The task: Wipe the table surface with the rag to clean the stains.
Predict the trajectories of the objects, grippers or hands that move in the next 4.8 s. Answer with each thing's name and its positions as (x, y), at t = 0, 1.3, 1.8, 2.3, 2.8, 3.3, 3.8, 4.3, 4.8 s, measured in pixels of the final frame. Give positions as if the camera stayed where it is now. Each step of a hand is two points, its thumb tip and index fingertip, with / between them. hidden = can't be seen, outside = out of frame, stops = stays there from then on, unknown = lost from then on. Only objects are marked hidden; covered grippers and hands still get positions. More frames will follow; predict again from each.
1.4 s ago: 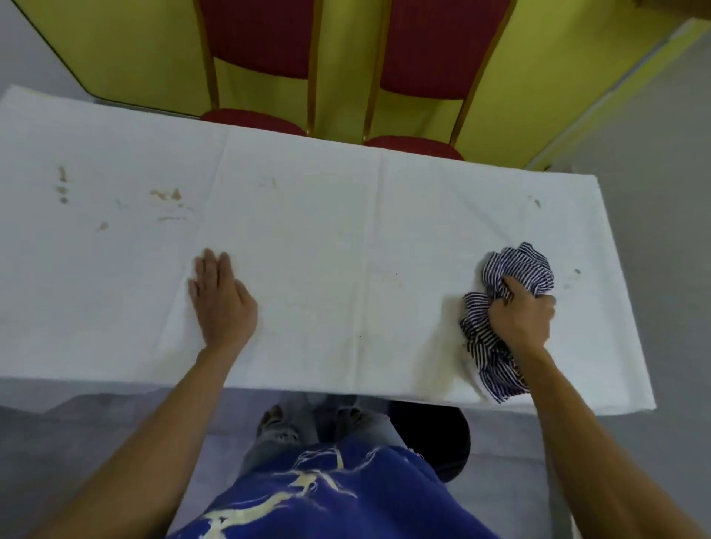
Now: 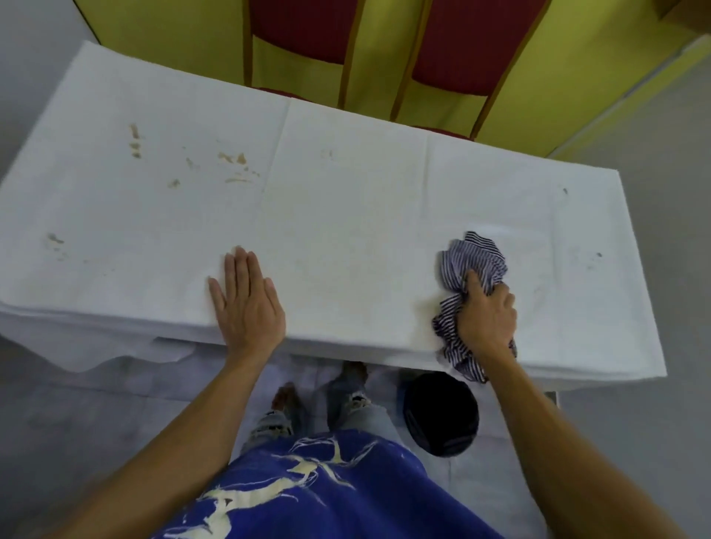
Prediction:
navy and white striped rag: (471, 298) (372, 298) (356, 306) (479, 339) (395, 265) (421, 245) (582, 278) (474, 258) (516, 238)
left hand: (263, 281)/(244, 257) (263, 282)/(243, 258) (265, 281)/(242, 255) (286, 282)/(263, 253) (305, 290)/(288, 262) (356, 282)/(334, 255) (351, 289)/(328, 265) (421, 268)/(404, 245) (423, 269)/(402, 244)
right hand: (476, 305)/(477, 275) (381, 333)/(371, 299) (356, 324)/(356, 294) (479, 326)/(480, 300) (402, 272)/(391, 244) (416, 253)/(412, 224) (582, 271)/(581, 249) (483, 264)/(475, 240) (518, 234)/(514, 218)

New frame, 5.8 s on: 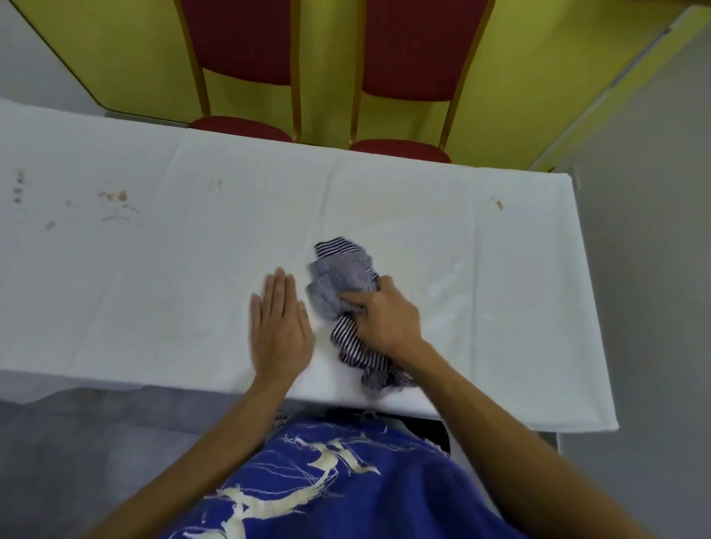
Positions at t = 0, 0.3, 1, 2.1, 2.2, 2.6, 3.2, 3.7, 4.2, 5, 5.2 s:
navy and white striped rag: (348, 304) (495, 286) (503, 351) (479, 344) (393, 314) (475, 333) (378, 260) (378, 255) (537, 219) (498, 209) (357, 231)
left hand: (302, 311)/(283, 281) (298, 307)/(285, 282) (294, 310)/(282, 285) (346, 319)/(336, 290) (348, 326)/(335, 290) (344, 326)/(337, 297) (348, 267)/(342, 257) (343, 264)/(333, 242) (337, 261)/(329, 241) (341, 259)/(332, 239) (340, 267)/(327, 241)
right hand: (358, 310)/(343, 290) (496, 285)/(483, 262) (506, 346)/(519, 310) (491, 348)/(495, 317) (404, 333)/(411, 299) (487, 358)/(491, 318) (376, 283)/(379, 255) (388, 263)/(383, 240) (544, 207)/(542, 204) (499, 210)/(500, 202) (361, 243)/(355, 221)

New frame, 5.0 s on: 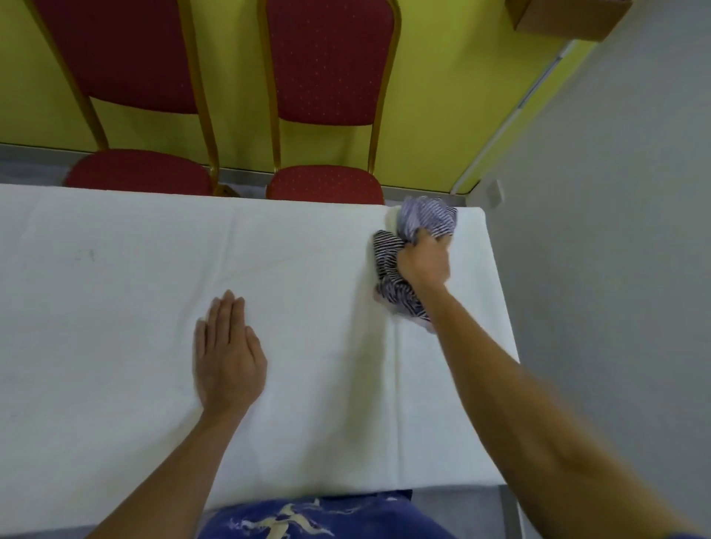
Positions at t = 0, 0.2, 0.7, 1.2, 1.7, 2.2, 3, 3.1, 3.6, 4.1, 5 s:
navy and white striped rag: (411, 250) (258, 294) (431, 274) (392, 297) (239, 241) (242, 237) (169, 250) (49, 292) (261, 302) (49, 386) (77, 444)
left hand: (241, 329)/(231, 303) (242, 338)/(226, 306) (242, 332)/(235, 307) (207, 345)/(199, 311) (64, 365)/(42, 344) outside outside outside outside outside outside
right hand: (410, 252)/(413, 241) (262, 308)/(255, 281) (428, 274)/(436, 265) (401, 298)/(405, 273) (227, 235)/(244, 219) (235, 226)/(254, 214) (158, 249)/(174, 233) (40, 304)/(51, 275) (261, 302)/(275, 279) (52, 409)/(65, 363) (81, 453)/(86, 412)

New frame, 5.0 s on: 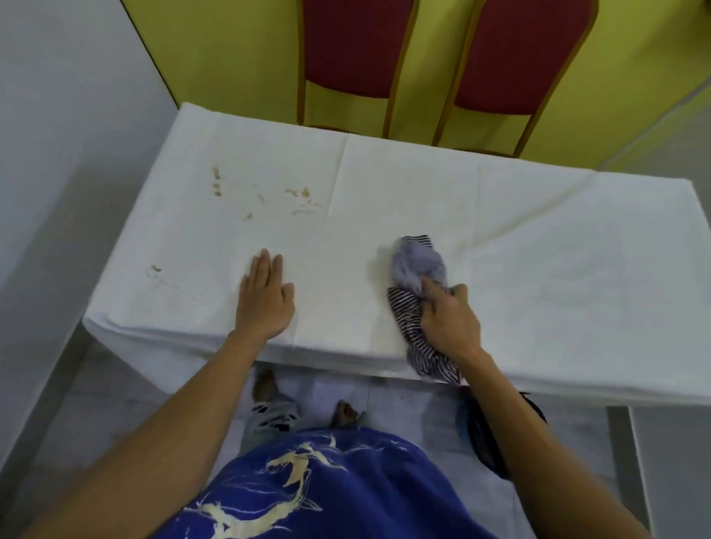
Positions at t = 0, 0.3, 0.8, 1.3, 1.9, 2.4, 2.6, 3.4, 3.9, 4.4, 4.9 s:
navy and white striped rag: (420, 300) (466, 300) (476, 315) (323, 299) (224, 287) (212, 228) (152, 260) (126, 276) (242, 249) (306, 213) (365, 177)
left hand: (285, 283)/(272, 256) (281, 282)/(267, 255) (285, 283)/(271, 255) (286, 287)/(283, 256) (92, 278)/(97, 265) (78, 267)/(100, 284) (87, 272)/(103, 287) (93, 290)/(106, 306) (177, 225)/(162, 204) (188, 235)/(176, 216) (197, 235)/(186, 216)
right hand: (429, 304)/(422, 280) (457, 299)/(470, 287) (485, 322)/(483, 298) (313, 300)/(321, 272) (220, 297)/(220, 267) (212, 214)/(205, 195) (146, 266)/(144, 241) (127, 280)/(111, 260) (254, 252)/(236, 233) (297, 200)/(310, 192) (369, 167)/(366, 149)

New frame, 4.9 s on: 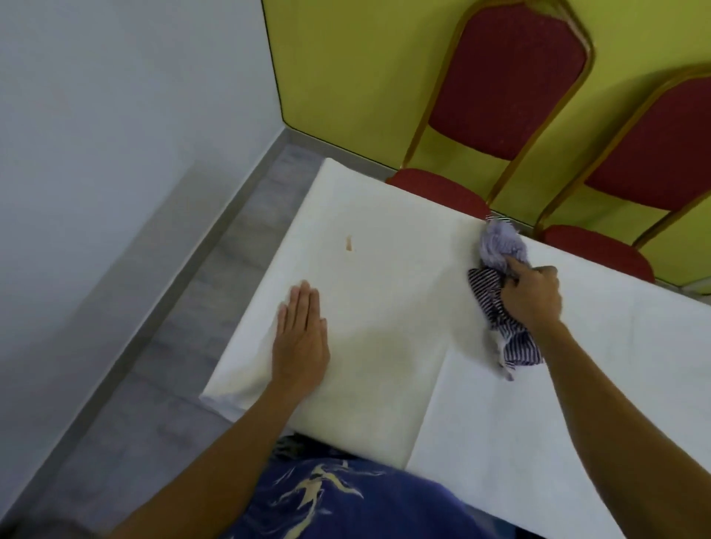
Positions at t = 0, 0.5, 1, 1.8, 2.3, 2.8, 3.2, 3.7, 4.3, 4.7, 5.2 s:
navy and white striped rag: (503, 287) (343, 288) (330, 242) (331, 220) (325, 219) (291, 284) (386, 247) (268, 366) (255, 370) (356, 369) (324, 371)
left hand: (318, 321)/(308, 293) (292, 339)/(279, 310) (284, 353)/(269, 325) (280, 353)/(266, 324) (281, 354)/(265, 325) (282, 355)/(268, 326) (243, 406)/(232, 375) (245, 421)/(234, 390) (214, 394)/(205, 375) (210, 389)/(191, 357) (302, 371)/(290, 333)
right hand: (513, 279)/(510, 254) (347, 293)/(336, 270) (318, 242)/(321, 225) (325, 221)/(320, 206) (310, 207)/(310, 199) (280, 280)/(278, 269) (387, 240)/(388, 227) (263, 374)/(252, 354) (237, 377)/(238, 350) (360, 370)/(348, 347) (311, 380)/(318, 350)

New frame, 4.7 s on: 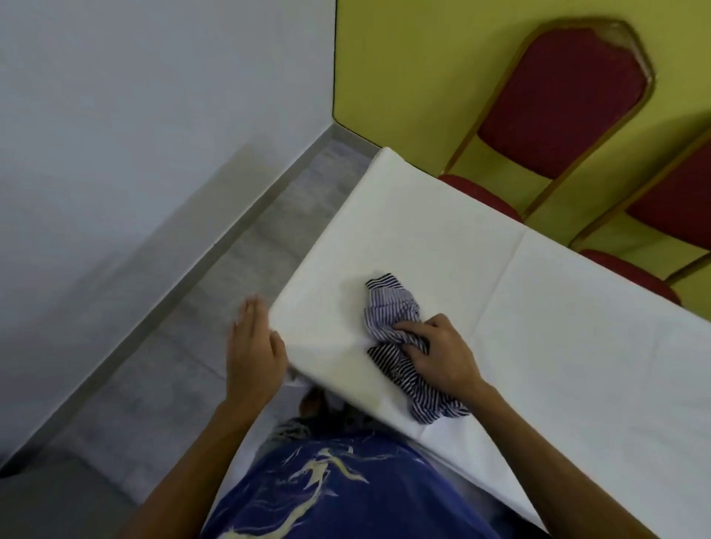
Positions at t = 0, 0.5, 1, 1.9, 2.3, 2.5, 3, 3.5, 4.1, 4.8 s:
navy and white striped rag: (401, 345) (372, 338) (539, 375) (508, 354) (524, 363) (528, 368) (477, 360) (550, 428) (394, 344) (387, 315)
left hand: (270, 333)/(257, 303) (349, 338)/(343, 301) (349, 333)/(348, 305) (351, 335)/(350, 304) (370, 345)/(360, 312) (375, 348)/(362, 314) (350, 321)/(337, 287) (351, 323)/(340, 289) (363, 327)/(357, 290) (361, 327)/(357, 292)
right hand: (405, 345)/(396, 323) (361, 344)/(370, 319) (542, 368)/(545, 347) (471, 369)/(516, 352) (495, 380)/(537, 361) (505, 385)/(546, 365) (446, 375)/(487, 356) (524, 447)/(566, 433) (387, 385)/(402, 339) (375, 346)/(391, 308)

